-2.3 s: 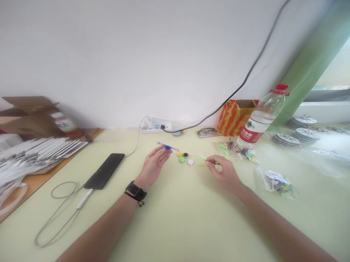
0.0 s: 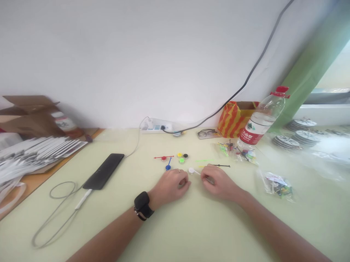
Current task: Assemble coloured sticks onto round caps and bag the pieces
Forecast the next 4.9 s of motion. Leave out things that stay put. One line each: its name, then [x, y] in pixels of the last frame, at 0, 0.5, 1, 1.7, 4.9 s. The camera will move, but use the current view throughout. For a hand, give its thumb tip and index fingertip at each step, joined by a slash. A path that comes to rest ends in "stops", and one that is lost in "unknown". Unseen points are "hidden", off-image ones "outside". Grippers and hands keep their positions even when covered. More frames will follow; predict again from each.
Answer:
blue stick with round blue cap: [168, 167] [164, 163] stops
round white cap: [191, 170] [192, 168] [190, 171] [193, 179] [190, 177]
white plastic stick: [199, 173] [198, 172] [198, 174] [196, 166] [195, 176]
left hand: [189, 183]/[186, 187] [185, 176]/[183, 176] [189, 181]/[193, 170] [194, 182]/[195, 179] [195, 180]/[192, 179]
right hand: [208, 182]/[206, 184] [208, 182]/[205, 184] [207, 183]/[204, 186] [202, 173]/[200, 169] [220, 175]/[214, 161]

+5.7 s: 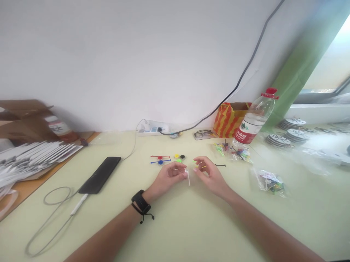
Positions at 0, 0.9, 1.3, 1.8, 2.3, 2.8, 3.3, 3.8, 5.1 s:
round white cap: [186, 170] [186, 169] [185, 170] [184, 169] [180, 165] [178, 163] hidden hidden [159, 164]
white plastic stick: [188, 175] [187, 174] [186, 170] [184, 169] [180, 166] [177, 167] hidden hidden [157, 164]
round green cap: [179, 161] [179, 161] [179, 161] [179, 161] [179, 161] [179, 161] [179, 161] [179, 161] [183, 175]
light green plastic stick: [200, 161] [200, 161] [200, 161] [200, 161] [200, 161] [200, 161] [198, 161] [196, 162] [193, 168]
left hand: [187, 175]/[187, 169] [185, 172]/[185, 168] [185, 172]/[184, 167] [183, 170]/[184, 164] [179, 165]/[181, 161] [168, 155]/[178, 160] [183, 170]/[187, 171] [175, 170]/[177, 158] [184, 178]/[185, 176]
right hand: [195, 168]/[195, 163] [193, 173]/[191, 170] [192, 176]/[191, 158] [193, 170]/[198, 178] [208, 167]/[204, 169] [208, 167]/[206, 170] [206, 166]/[200, 163] [202, 171]/[197, 167] [199, 168]/[195, 169]

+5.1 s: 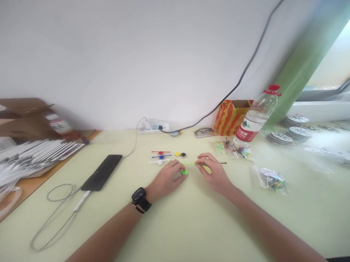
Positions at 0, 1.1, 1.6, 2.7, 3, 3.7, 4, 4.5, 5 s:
light green plastic stick: [194, 165] [192, 168] [191, 172] [190, 172] [188, 171] [190, 175] [189, 176] [189, 171] [189, 175]
right hand: [200, 165]/[196, 166] [194, 171]/[192, 170] [194, 170]/[193, 168] [198, 168]/[202, 186] [195, 168]/[199, 175] [192, 177]/[190, 158] [195, 176]/[204, 150] [195, 173]/[203, 179] [194, 175]/[192, 159]

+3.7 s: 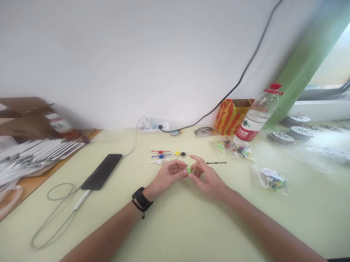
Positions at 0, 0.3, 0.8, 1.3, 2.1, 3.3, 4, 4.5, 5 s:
round green cap: [189, 170] [188, 170] [187, 170] [188, 170] [185, 167] [172, 173] [165, 169] [161, 166] [159, 165]
light green plastic stick: [189, 175] [188, 176] [188, 171] [188, 176] [185, 168] [172, 172] [164, 169] [159, 166] [157, 166]
black plastic stick: [216, 163] [216, 163] [216, 163] [216, 163] hidden [213, 158] [206, 158] [194, 158] [191, 158]
left hand: [188, 173]/[188, 168] [187, 171]/[187, 168] [186, 170]/[187, 167] [187, 171]/[187, 168] [184, 167]/[184, 164] [178, 170]/[184, 167] [182, 177]/[174, 182] [179, 173]/[174, 178] [179, 172]/[173, 176]
right hand: [192, 177]/[189, 158] [195, 176]/[203, 150] [194, 174]/[202, 179] [193, 175]/[192, 159] [202, 164]/[204, 169] [216, 159]/[212, 158] [208, 161]/[204, 162] [200, 169]/[193, 163] [195, 173]/[190, 161]

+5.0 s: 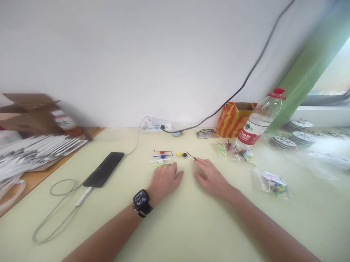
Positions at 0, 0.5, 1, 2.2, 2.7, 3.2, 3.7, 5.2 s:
white plastic stick: [160, 160] [160, 160] [153, 161] [173, 155] [173, 156] [167, 157] hidden hidden
left hand: [181, 172]/[175, 175] [186, 177]/[180, 183] [179, 165]/[178, 166] [169, 159]/[174, 160] [170, 160]/[170, 163] [168, 158]/[171, 156] [165, 158]/[170, 158] [169, 166]/[169, 165]

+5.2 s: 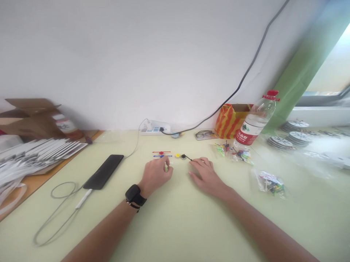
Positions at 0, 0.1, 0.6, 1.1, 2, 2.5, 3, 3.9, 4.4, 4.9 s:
white plastic stick: hidden hidden [170, 162] [167, 160] [162, 160] stops
left hand: [167, 168]/[168, 167] [168, 169]/[169, 169] [166, 162]/[169, 161] [163, 161]/[165, 162] [185, 179]/[179, 182] [185, 181]/[179, 185] [185, 182]/[180, 185] [185, 179]/[183, 182] [185, 177]/[185, 173] [185, 178]/[187, 169]
right hand: [192, 173]/[189, 165] [192, 173]/[188, 166] [192, 173]/[188, 165] [192, 173]/[189, 166] [193, 171]/[191, 168] [192, 172]/[189, 166] [192, 172]/[189, 166] [191, 171]/[193, 171] [191, 171]/[194, 175] [199, 162]/[196, 160]

